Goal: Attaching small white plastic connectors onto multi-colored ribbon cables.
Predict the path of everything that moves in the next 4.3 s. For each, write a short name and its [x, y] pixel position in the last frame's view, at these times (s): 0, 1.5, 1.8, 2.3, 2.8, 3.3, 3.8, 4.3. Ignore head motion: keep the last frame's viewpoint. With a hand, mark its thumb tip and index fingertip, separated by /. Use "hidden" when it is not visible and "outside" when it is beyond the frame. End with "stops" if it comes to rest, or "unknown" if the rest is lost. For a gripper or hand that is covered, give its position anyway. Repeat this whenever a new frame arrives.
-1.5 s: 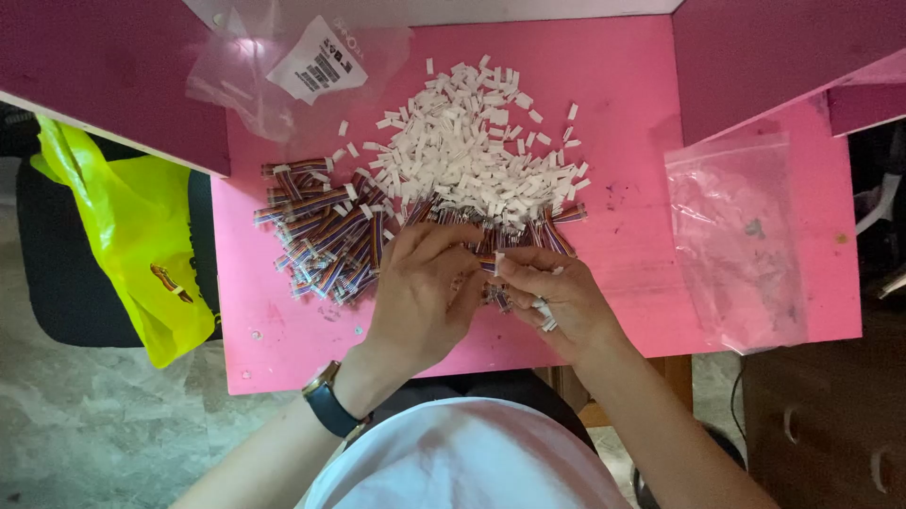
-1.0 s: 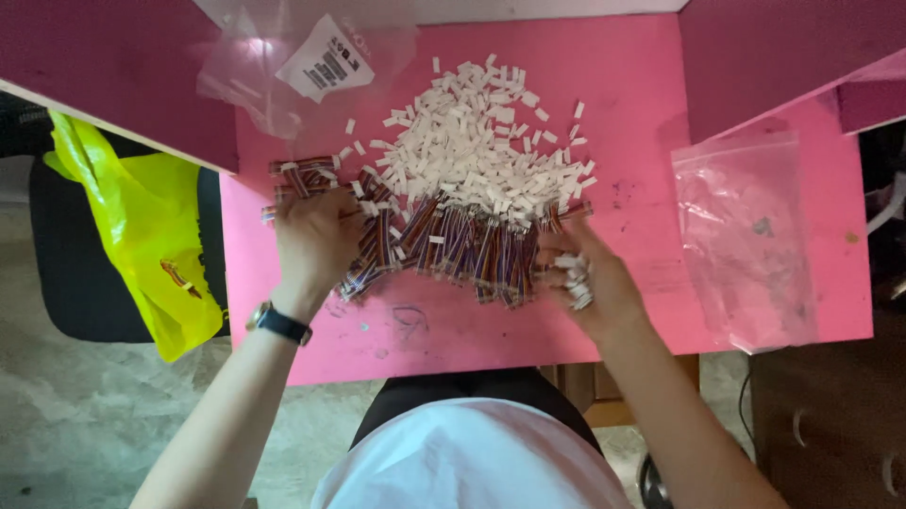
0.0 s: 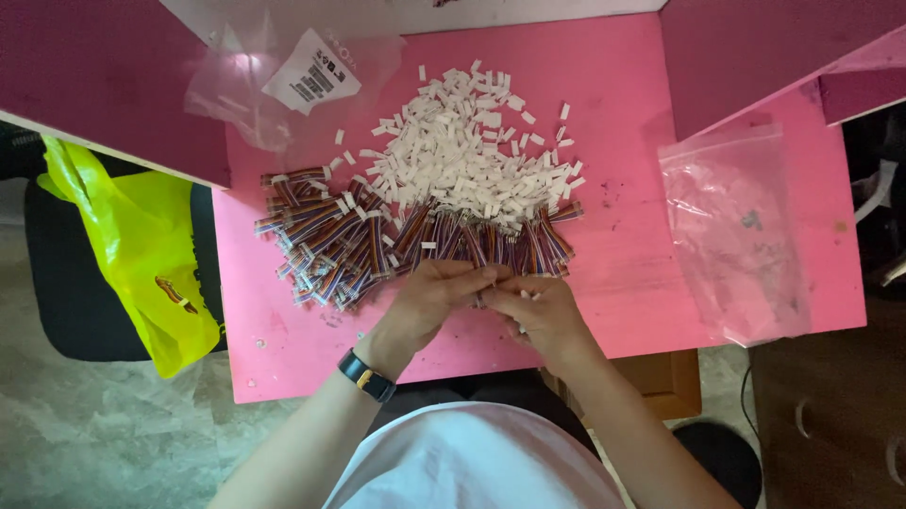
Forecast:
handful of white connectors: [521, 320] [543, 304] [535, 318] [547, 317] [553, 318] [557, 318] stops
multi-colored ribbon cable: [481, 280] [464, 312] [458, 311] [446, 313] [437, 312] stops
left hand: [496, 269]/[494, 289] [476, 303]/[491, 305] [479, 303]/[494, 305] [471, 301]/[482, 311] [475, 308]/[477, 315] [477, 308]/[478, 319] stops
right hand: [489, 296]/[492, 306] [516, 270]/[502, 261] [506, 285]/[488, 274] [514, 290]/[493, 279] [514, 300]/[493, 281] [517, 298]/[498, 280] [519, 303]/[502, 282] [523, 306]/[506, 285]

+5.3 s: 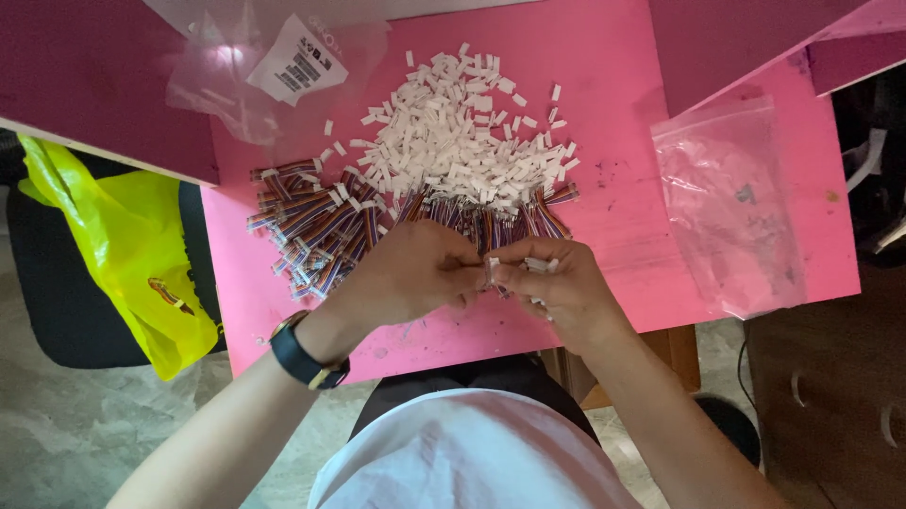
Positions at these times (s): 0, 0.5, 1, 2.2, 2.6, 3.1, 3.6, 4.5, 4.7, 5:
handful of white connectors: [539, 283] [546, 294] [535, 283] [557, 269] [490, 303] [518, 312] [546, 283] [544, 282] [535, 298] [535, 302]
multi-colored ribbon cable: [460, 271] [461, 275] [459, 282] [350, 213] hidden hidden hidden hidden hidden hidden
multi-colored ribbon cable: hidden hidden hidden hidden [459, 251] [474, 254] [470, 301] [455, 297] [451, 284] [451, 286]
left hand: [473, 278]/[480, 278] [467, 285]/[478, 284] [460, 279]/[471, 286] [379, 205]/[354, 219] [464, 275]/[450, 283] [489, 257]/[484, 277] [492, 272]/[491, 286] [467, 275]/[485, 284] [475, 282]/[488, 287] [476, 286]/[487, 291]
right hand: [499, 277]/[495, 259] [500, 280]/[496, 264] [492, 287]/[491, 269] [549, 212]/[527, 231] [461, 260]/[460, 291] [479, 286]/[486, 299] [505, 246]/[493, 249] [523, 235]/[484, 228] [509, 257]/[501, 276] [509, 271]/[488, 263]

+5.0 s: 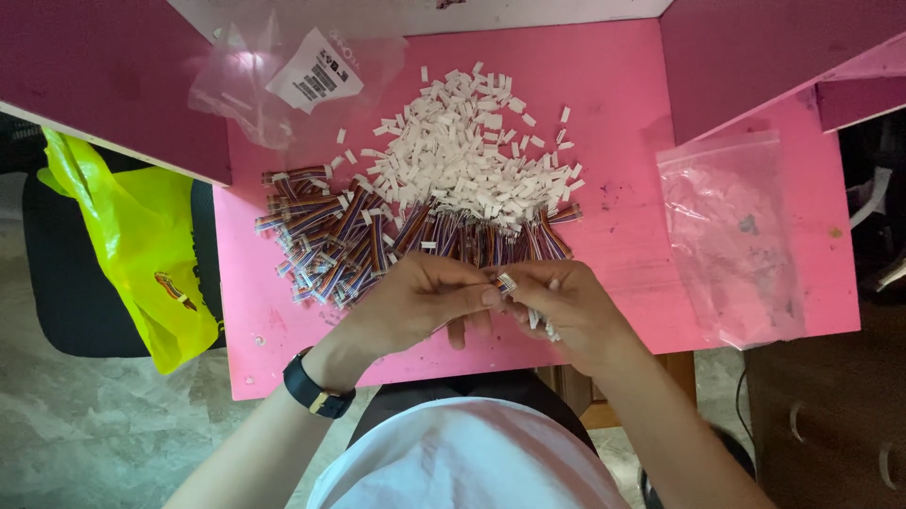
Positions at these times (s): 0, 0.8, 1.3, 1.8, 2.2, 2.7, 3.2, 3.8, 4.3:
handful of white connectors: [542, 320] [570, 320] [574, 320] [571, 322] stops
multi-colored ribbon cable: [462, 300] [447, 313] stops
small white connector: [505, 283] [509, 292] [512, 294] [507, 299] stops
right hand: [518, 288]/[498, 279] [530, 292]/[507, 272] [529, 298]/[512, 275] [526, 306]/[513, 285] [528, 306]/[515, 287] [527, 304]/[515, 285] [522, 307]/[513, 289] [523, 304]/[514, 283] [521, 308]/[510, 292]

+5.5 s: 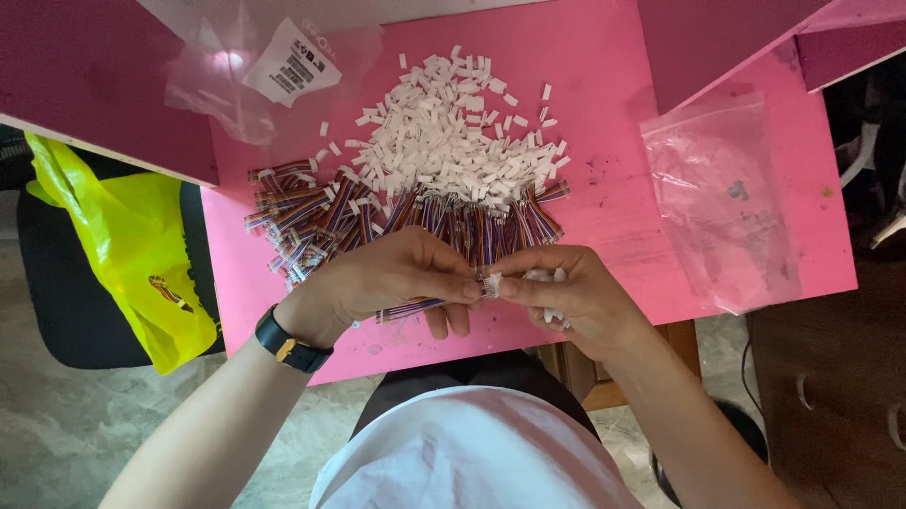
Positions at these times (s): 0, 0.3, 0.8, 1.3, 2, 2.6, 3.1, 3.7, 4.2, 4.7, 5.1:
handful of white connectors: [553, 307] [558, 311] [533, 292] [537, 289] [521, 285] [518, 281] [526, 288] [512, 286] [555, 286] [573, 288] [542, 174]
multi-colored ribbon cable: [429, 301] [435, 302] [454, 275] [454, 279] [444, 273] [441, 270] [460, 250] [453, 251] hidden hidden hidden
small white connector: [493, 286] [496, 289] [489, 282] [488, 278] [476, 277] [473, 274] [477, 252] [467, 251] hidden hidden hidden
left hand: [474, 296]/[478, 306] [475, 295]/[479, 305] [473, 288]/[476, 303] [464, 288]/[475, 300] [462, 280]/[454, 304] [451, 276]/[467, 284] [456, 257]/[455, 254] [456, 261]/[456, 267] [357, 277]/[336, 208] [314, 256]/[356, 186] [346, 260]/[351, 194]
right hand: [505, 291]/[497, 272] [506, 293]/[499, 277] [488, 290]/[492, 272] [494, 282]/[492, 269] [471, 289]/[473, 271] [477, 285]/[477, 268] [481, 258]/[476, 245] [473, 262]/[468, 254] [536, 232]/[524, 251] [562, 241]/[545, 249] [542, 135]/[538, 143]

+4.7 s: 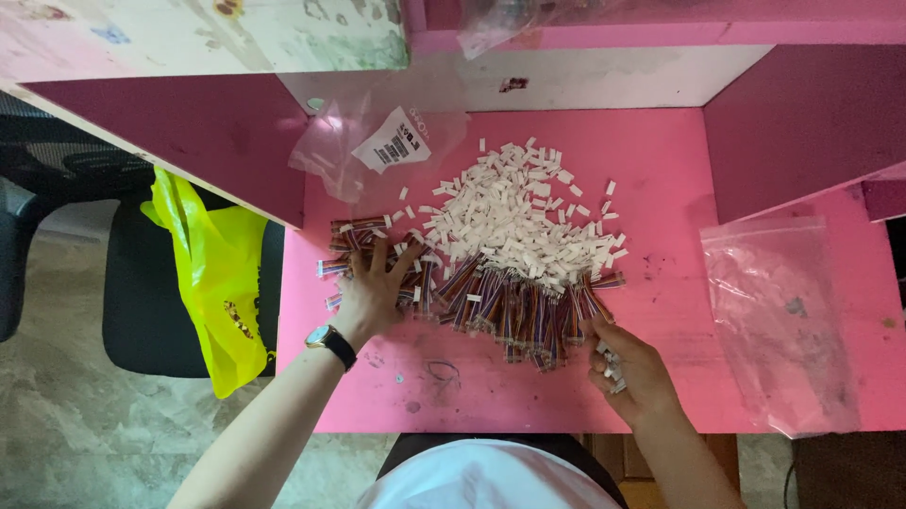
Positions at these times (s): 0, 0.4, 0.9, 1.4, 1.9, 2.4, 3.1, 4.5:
yellow plastic bag: [214, 280] [214, 280] [214, 280] [214, 280] [283, 222] [258, 260] [209, 280] [209, 280]
bunch of ribbon cables with white connectors: [375, 269] [373, 267] [363, 259] [280, 281] [122, 283] [153, 243] hidden hidden
handful of white connectors: [612, 368] [589, 256] hidden hidden hidden hidden hidden hidden
few ribbon cables with white connectors: hidden hidden hidden [330, 247] [330, 247] [330, 247] [330, 247] [40, 271]
left hand: [371, 298]/[418, 242] [398, 306]/[414, 249] [365, 276]/[355, 211] [282, 293]/[284, 284] [137, 305]/[143, 287] [217, 276]/[191, 222] [239, 246]/[249, 227] [158, 268]/[165, 273]
right hand: [605, 321]/[587, 326] [593, 222]/[589, 228] [606, 198]/[601, 190] [442, 227]/[443, 220] [299, 266]/[320, 189] [294, 256]/[308, 222] [294, 313]/[291, 286] [389, 319]/[388, 328]

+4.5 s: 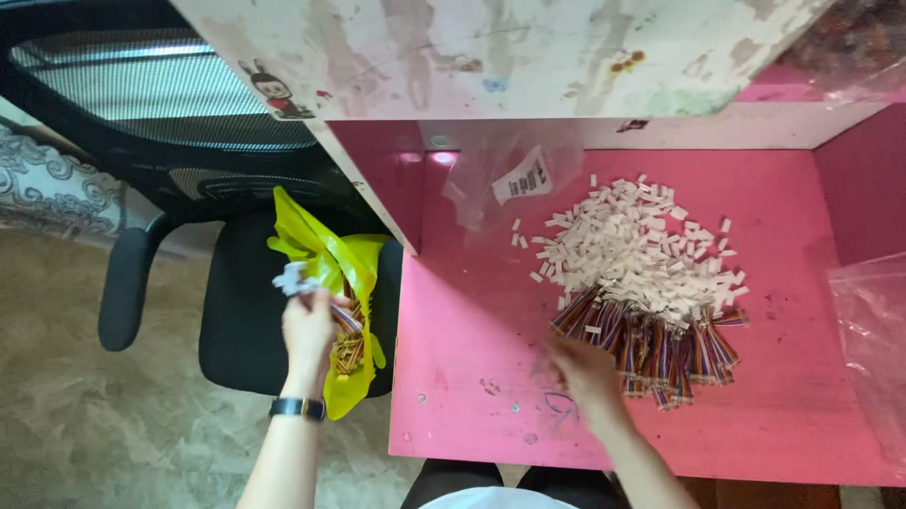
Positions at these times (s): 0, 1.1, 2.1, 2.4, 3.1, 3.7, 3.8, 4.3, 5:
pile of bare ribbon cables: [651, 348] [654, 317] [675, 315] [687, 333] [674, 307] stops
multi-colored ribbon cable: hidden hidden hidden hidden [684, 323] [699, 376] [703, 384] [683, 362] [680, 370]
handful of white connectors: hidden hidden [711, 272] hidden hidden [761, 355] [756, 358] [740, 352] [733, 356]
left hand: [322, 289]/[326, 294] [630, 331]/[601, 318] [667, 345]/[660, 311] [657, 318]/[660, 305] [692, 355]/[686, 340] [725, 347]/[724, 359] [733, 355]/[727, 368] [703, 342]/[704, 345] [718, 351]/[726, 366]
right hand: [550, 341]/[543, 350] [643, 327]/[659, 318] [679, 260]/[682, 251] [725, 232]/[717, 262] [687, 359]/[698, 369] [724, 321]/[728, 351] [710, 330]/[711, 346] [721, 332]/[667, 308] [700, 326]/[697, 320]

